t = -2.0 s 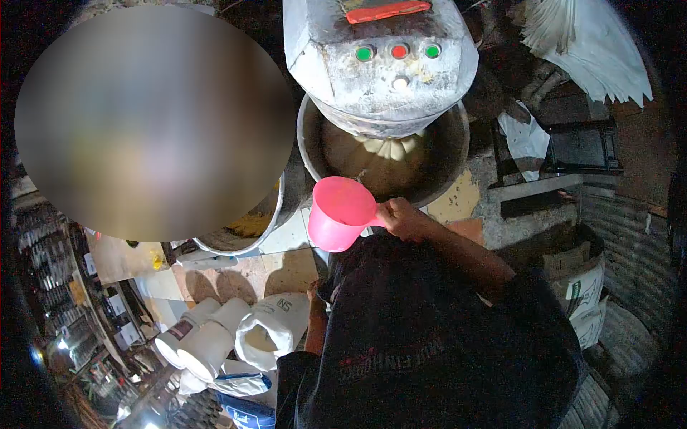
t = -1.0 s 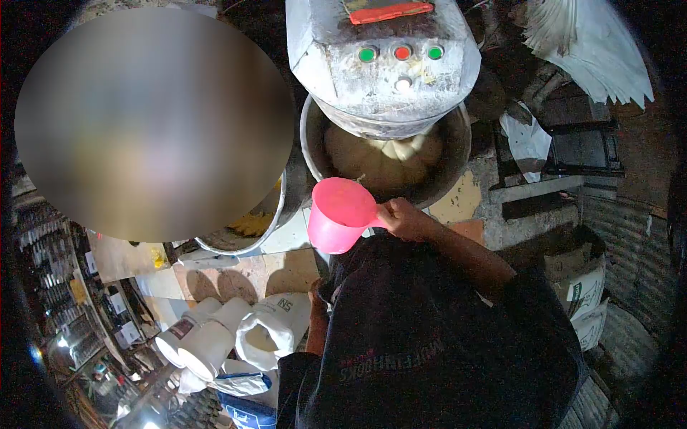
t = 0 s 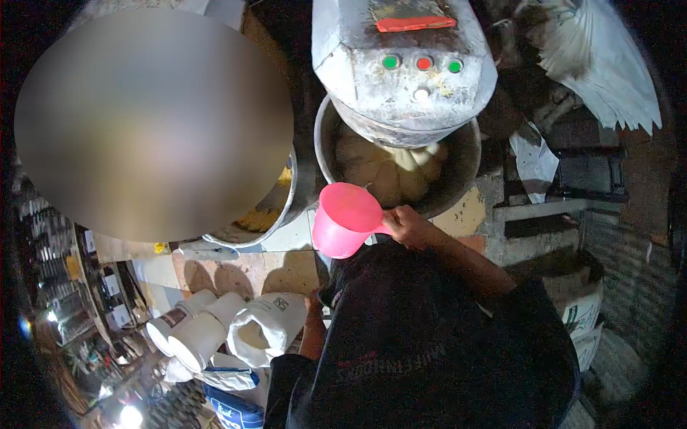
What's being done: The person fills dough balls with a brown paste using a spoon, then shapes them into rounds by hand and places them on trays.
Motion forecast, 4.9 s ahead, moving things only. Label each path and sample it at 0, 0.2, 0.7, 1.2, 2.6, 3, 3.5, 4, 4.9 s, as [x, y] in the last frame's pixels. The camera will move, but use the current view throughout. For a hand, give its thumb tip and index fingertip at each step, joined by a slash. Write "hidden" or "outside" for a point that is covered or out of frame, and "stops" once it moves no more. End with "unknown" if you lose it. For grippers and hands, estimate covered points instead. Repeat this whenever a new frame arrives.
pink plastic scoop: [348, 219] [337, 218] [190, 237] [91, 182] [68, 304] hidden hidden hidden hidden
left hand: [325, 293]/[320, 288] [326, 299]/[327, 293] [320, 301]/[320, 294] [294, 318]/[297, 316] [153, 369]/[153, 372] [116, 329]/[115, 330] [141, 316]/[141, 316] [135, 319]/[137, 319] [80, 303]/[80, 305]
right hand: [383, 223]/[384, 227] [380, 218]/[378, 220] [267, 201]/[292, 202] [119, 105]/[129, 110] [112, 301]/[114, 298] [84, 293]/[84, 290] [72, 297]/[72, 296] [81, 299]/[81, 297] [73, 284]/[74, 282]

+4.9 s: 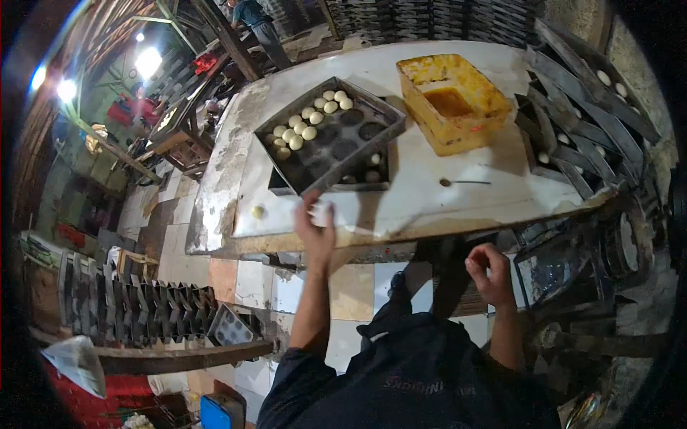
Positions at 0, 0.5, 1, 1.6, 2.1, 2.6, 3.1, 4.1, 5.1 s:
metal spoon: [460, 182] [460, 182] [460, 182] [460, 182] [455, 181] [467, 115] [448, 130] [442, 165] [455, 174]
pale dough ball: [283, 153] [279, 146] [451, 181] [580, 214] [485, 182] [401, 136] [399, 121] [418, 133] [540, 188]
left hand: [330, 207]/[317, 196] [283, 150]/[275, 144] [463, 193]/[439, 146] [590, 220]/[576, 200] [473, 174]/[481, 181] [392, 134]/[396, 136] [391, 122]/[397, 126] [409, 132]/[413, 133] [534, 204]/[522, 185]
right hand: [467, 262]/[472, 258] [454, 167]/[460, 166] [459, 189]/[456, 187] [587, 212]/[575, 205] [485, 160]/[475, 165] [471, 105]/[467, 102] [435, 111]/[437, 114] [456, 159]/[449, 148] [548, 186]/[547, 178]

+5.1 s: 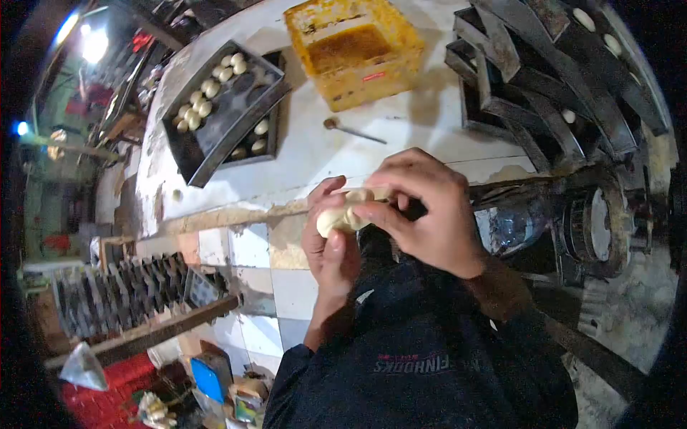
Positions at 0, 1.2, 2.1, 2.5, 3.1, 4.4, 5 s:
metal spoon: [351, 131] [351, 131] [351, 131] [351, 131] [351, 131] [338, 128] [332, 48]
pale dough ball: [343, 213] [223, 185] hidden hidden hidden hidden hidden
pale dough ball: [194, 122] [194, 122] [194, 122] [194, 122] [212, 106] [289, 135] [275, 81]
left hand: [330, 238]/[337, 195] [254, 142]/[258, 156] [414, 63]/[384, 35] unknown
right hand: [370, 206]/[378, 187] [271, 163]/[255, 147] outside unknown

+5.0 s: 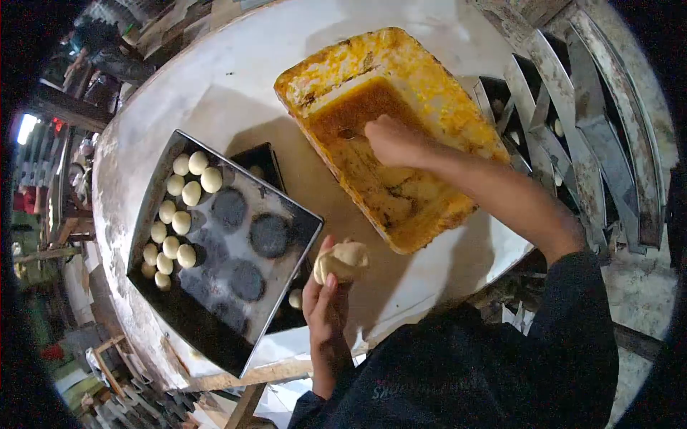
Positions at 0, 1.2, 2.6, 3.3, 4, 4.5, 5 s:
metal spoon: [355, 135] [388, 272] [409, 260] stops
pale dough ball: [341, 262] [363, 292] outside outside [585, 348] hidden [614, 73]
left hand: [331, 277]/[326, 243] [345, 300]/[354, 276] [505, 423]/outside outside [612, 316]/[598, 323] [637, 307]/[651, 267] [520, 355]/[503, 360]
right hand: [376, 144]/[376, 140] [415, 284]/[401, 273] outside outside [603, 330]/[606, 319] unknown

